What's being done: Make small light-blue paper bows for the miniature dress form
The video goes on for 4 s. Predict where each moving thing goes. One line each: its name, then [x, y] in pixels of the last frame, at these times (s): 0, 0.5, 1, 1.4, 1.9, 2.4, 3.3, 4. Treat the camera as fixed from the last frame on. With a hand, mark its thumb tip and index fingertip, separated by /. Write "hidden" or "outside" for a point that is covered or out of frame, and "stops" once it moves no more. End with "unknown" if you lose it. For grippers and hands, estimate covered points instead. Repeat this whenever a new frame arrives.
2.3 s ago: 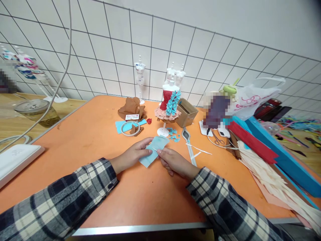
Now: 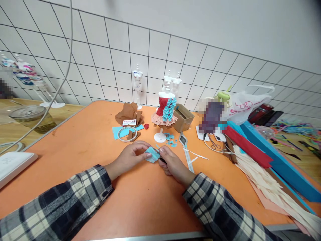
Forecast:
light-blue paper piece: [152, 155] [151, 156] [151, 157] [151, 160] [152, 163] [151, 165] [150, 160] [149, 162]
left hand: [152, 154]/[152, 154] [153, 155]/[150, 156] [154, 154]/[155, 155] [154, 156]/[155, 160] [155, 158]/[154, 163] [156, 160]/[153, 166] [154, 155]/[154, 158] [155, 158]/[154, 162]

